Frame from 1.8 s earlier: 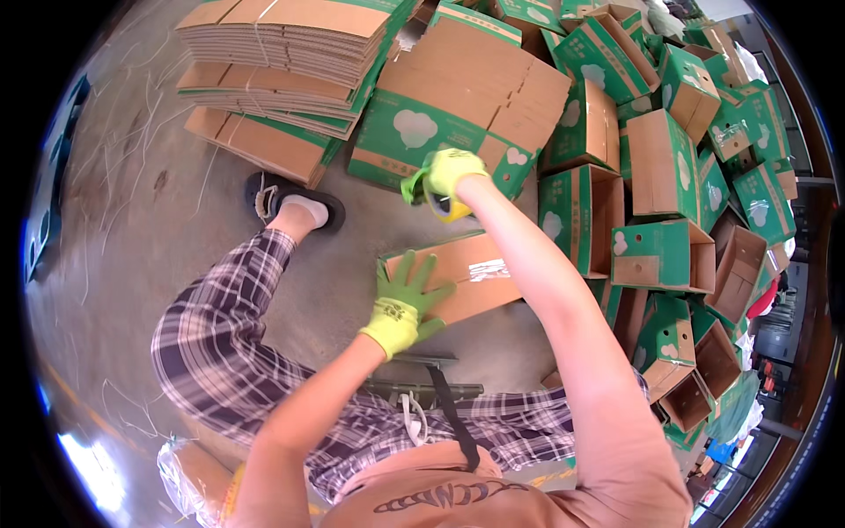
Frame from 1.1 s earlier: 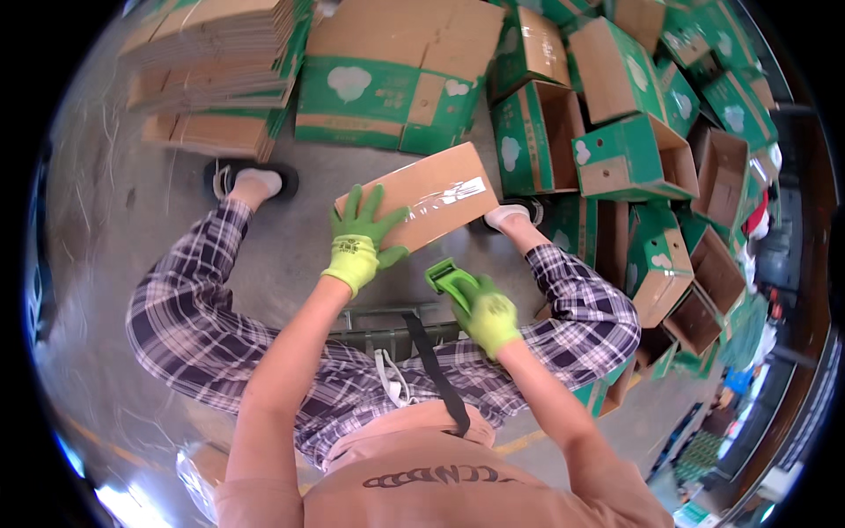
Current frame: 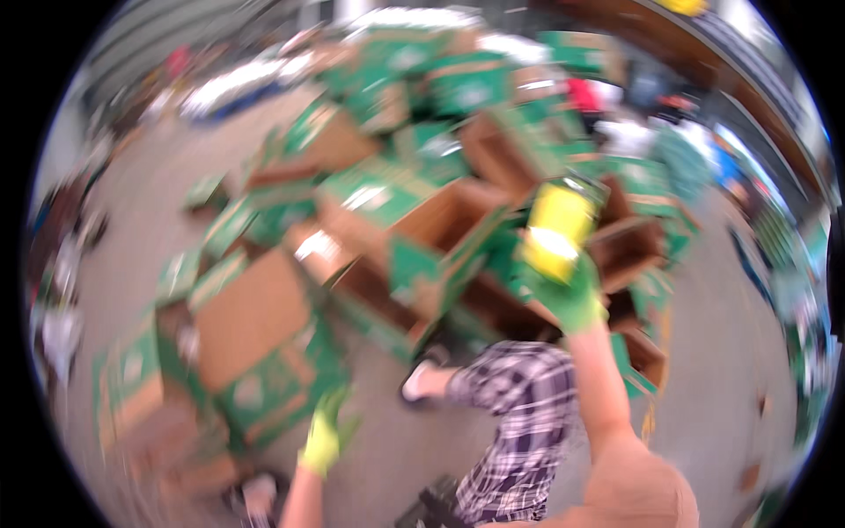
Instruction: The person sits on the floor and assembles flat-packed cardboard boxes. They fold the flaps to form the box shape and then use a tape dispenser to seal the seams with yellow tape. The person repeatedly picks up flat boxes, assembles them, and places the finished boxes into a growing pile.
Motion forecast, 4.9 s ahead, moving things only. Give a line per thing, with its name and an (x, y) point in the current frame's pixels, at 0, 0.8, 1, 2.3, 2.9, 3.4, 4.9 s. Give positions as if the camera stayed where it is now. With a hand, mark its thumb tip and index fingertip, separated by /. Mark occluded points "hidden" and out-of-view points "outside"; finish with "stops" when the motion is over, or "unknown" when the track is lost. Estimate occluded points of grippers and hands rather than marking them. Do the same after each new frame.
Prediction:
green tape dispenser with yellow tape: (561, 224) (505, 368) (438, 370) (363, 463) (394, 408) (356, 426) (441, 446)
green and brown cardboard box: (264, 346) (313, 388) (342, 439) (362, 465) (361, 462) (347, 456) (352, 444)
left hand: (359, 421)/(349, 390) (315, 384)/(311, 361) (367, 442)/(360, 426) (338, 487)/(333, 481) (340, 473)/(284, 467) (302, 438)/(289, 419) (373, 471)/(344, 458)
right hand: (574, 242)/(543, 226) (498, 361)/(479, 351) (430, 377)/(422, 367) (365, 465)/(361, 451) (392, 423)/(388, 400) (379, 438)/(361, 420) (453, 451)/(432, 450)

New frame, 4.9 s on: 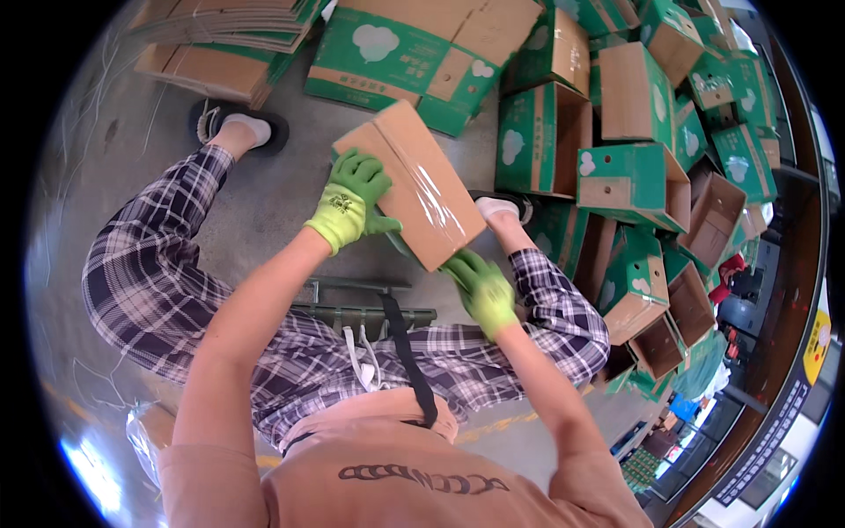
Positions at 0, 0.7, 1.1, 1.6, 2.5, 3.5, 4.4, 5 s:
green tape dispenser with yellow tape: (462, 271) (499, 77) (427, 125) (435, 233) (661, 326) (535, 200) (426, 232) (517, 146)
green and brown cardboard box: (409, 185) (429, 173) (436, 195) (440, 181) hidden hidden hidden hidden
green and brown cardboard box: (420, 55) (420, 55) (420, 55) (420, 55) (420, 55) (396, 153) (361, 215) (389, 219)
left hand: (392, 228)/(385, 189) (383, 182)/(375, 141) (418, 196)/(405, 170) (404, 182)/(395, 154) (464, 157)/(480, 125) (376, 128)/(379, 98) (334, 231)/(333, 217) (349, 213)/(340, 164)
right hand: (463, 285)/(453, 265) (506, 64)/(504, 55) (412, 108)/(414, 102) (426, 248)/(427, 239) (656, 326)/(658, 298) (522, 201)/(516, 192) (425, 212)/(440, 198) (469, 180)/(449, 173)

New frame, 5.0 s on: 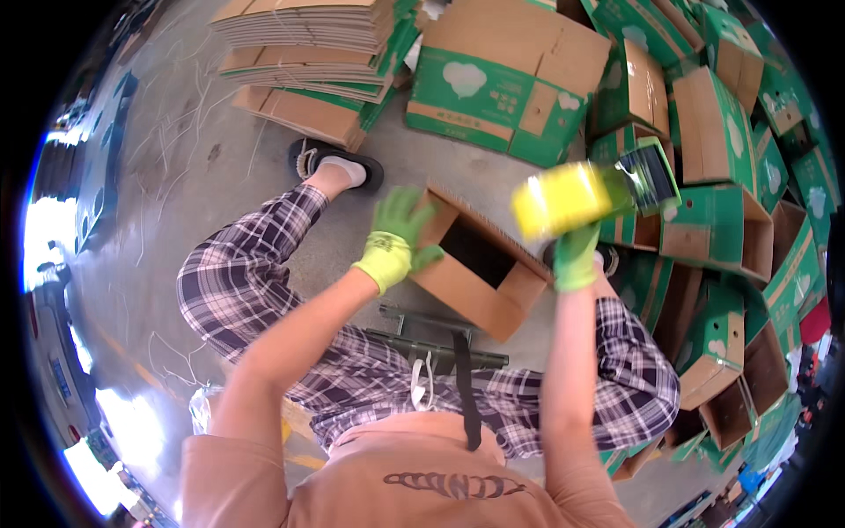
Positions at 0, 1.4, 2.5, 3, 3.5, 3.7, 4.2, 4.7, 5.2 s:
green tape dispenser with yellow tape: (588, 194) (396, 138) (565, 250) (513, 160) (513, 275) (462, 239) (764, 367) (715, 396) (723, 397)
green and brown cardboard box: (478, 261) (494, 241) (485, 200) (510, 236) (524, 207) (457, 168) (832, 266) hidden hidden
green and brown cardboard box: (506, 79) (506, 79) (506, 79) (506, 79) (506, 79) (506, 79) (506, 79) (506, 79) (486, 115)
left hand: (431, 253)/(424, 208) (471, 267)/(482, 230) (437, 236)/(459, 198) (486, 269)/(505, 230) (487, 253)/(500, 216) (449, 182)/(449, 147) (661, 419)/(736, 345) (512, 153)/(519, 116) (500, 85)/(509, 60)
right hand: (541, 229)/(523, 221) (422, 161)/(412, 143) (568, 236)/(567, 227) (501, 142)/(511, 142) (504, 283)/(508, 280) (474, 248)/(482, 250) (767, 386)/(776, 367) (715, 393)/(718, 367) (718, 395)/(715, 368)

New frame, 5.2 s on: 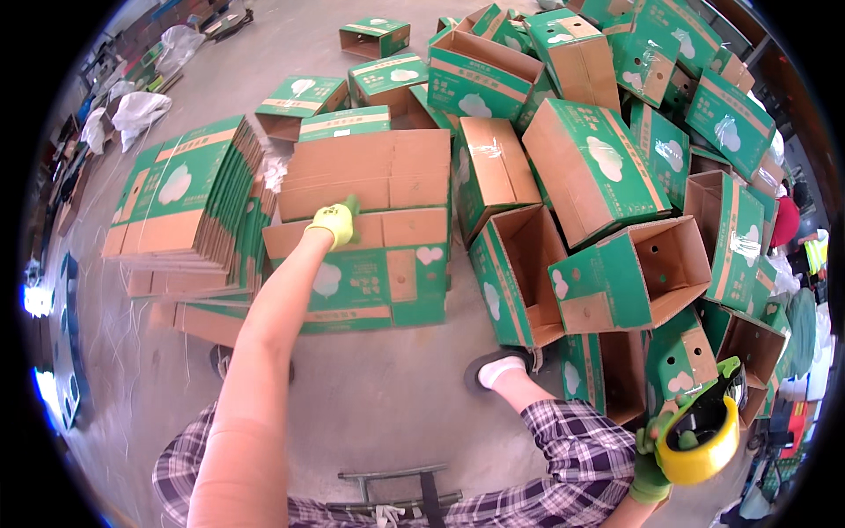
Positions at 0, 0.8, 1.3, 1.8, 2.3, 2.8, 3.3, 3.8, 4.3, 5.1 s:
green tape dispenser with yellow tape: (700, 429) (496, 387) (457, 400) (361, 397) (416, 346) (390, 391) (303, 339) (326, 339) (472, 420) (379, 323)
green and brown cardboard box: (359, 268) (404, 415) (405, 385) (392, 401) (379, 401) (392, 381) (420, 378) (436, 378) (401, 370) (429, 369)
left hand: (354, 239)/(354, 206) (314, 454)/(293, 432) (311, 409)/(306, 406) (330, 436)/(330, 424) (342, 404)/(284, 363) (339, 360)/(334, 328) (385, 423)/(385, 397) (400, 424)/(400, 394) (383, 422)/(367, 400) (389, 421)/(373, 397)
right hand: (693, 430)/(679, 408) (481, 400)/(484, 391) (445, 414)/(452, 391) (375, 413)/(377, 392) (418, 358)/(423, 335) (415, 418)/(406, 397) (336, 358)/(316, 343) (320, 343)/(327, 335) (468, 421)/(466, 409) (352, 323)/(367, 314)

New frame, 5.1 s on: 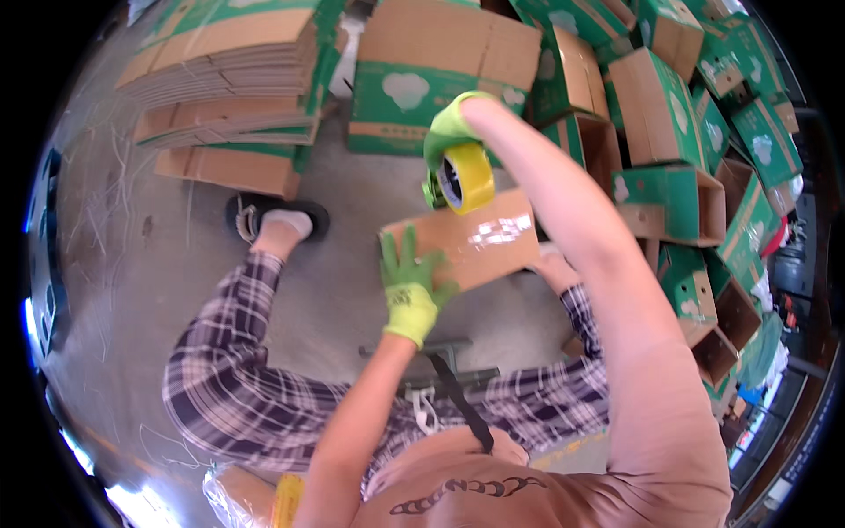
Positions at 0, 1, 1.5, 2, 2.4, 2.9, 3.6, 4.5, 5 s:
green tape dispenser with yellow tape: (458, 178) (547, 369) (700, 342) (694, 343) (598, 287) (549, 244) (520, 251) (494, 214) (484, 253)
green and brown cardboard box: (462, 244) (570, 242) (754, 359) (754, 359) (754, 359) (754, 359) (754, 359) (754, 359) hidden
green and brown cardboard box: (442, 77) (442, 77) (442, 77) (429, 117) (462, 232) (411, 271) (439, 272) (427, 270) (449, 260)
left hand: (445, 285)/(434, 256) (598, 440)/(660, 407) (479, 197)/(484, 157) (437, 83)/(435, 60) (452, 244)/(464, 225) (332, 273)/(299, 250) (377, 271)/(366, 271) (402, 265)/(339, 213) (432, 217)/(425, 178)
right hand: (431, 173)/(444, 168) (566, 346)/(580, 325) (703, 345)/(701, 320) (692, 341)/(678, 313) (584, 288)/(575, 262) (533, 254)/(530, 246) (505, 268)/(503, 262) (488, 226)/(487, 207) (497, 281)/(500, 254)

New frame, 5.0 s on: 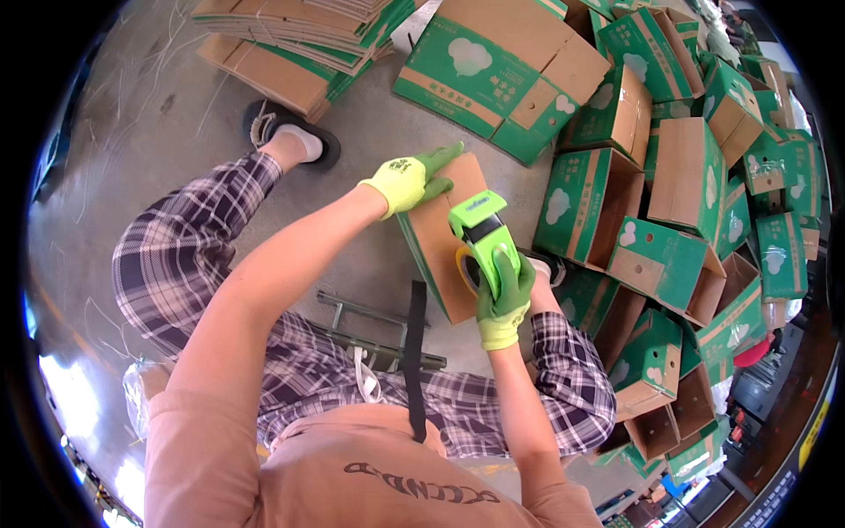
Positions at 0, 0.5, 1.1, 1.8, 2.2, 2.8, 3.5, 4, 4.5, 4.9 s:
green tape dispenser with yellow tape: (482, 244) (409, 104) (488, 264) (567, 187) (479, 179) (466, 273) (764, 391) (648, 428) (637, 417) (544, 304)
green and brown cardboard box: (446, 238) (433, 227) (436, 232) (469, 215) (477, 225) (512, 238) hidden hidden hidden hidden
green and brown cardboard box: (499, 73) (499, 73) (499, 73) (499, 73) (499, 73) (499, 73) (499, 73) (499, 73) (503, 110) (433, 241)
left hand: (447, 190)/(455, 153) (441, 273)/(462, 236) (439, 266)/(440, 227) (416, 228)/(417, 180) (447, 280)/(457, 244) (440, 265)/(456, 228) (643, 522)/(722, 479) (480, 133)/(488, 103) (518, 91)/(525, 80) (444, 264)/(459, 248)
right hand: (485, 276)/(497, 250) (423, 119)/(422, 96) (499, 280)/(497, 252) (575, 190)/(586, 171) (471, 155)/(477, 155) (457, 281)/(465, 283) (753, 403)/(760, 393) (639, 417)/(645, 393) (644, 411)/(636, 385) (534, 301)/(540, 288)

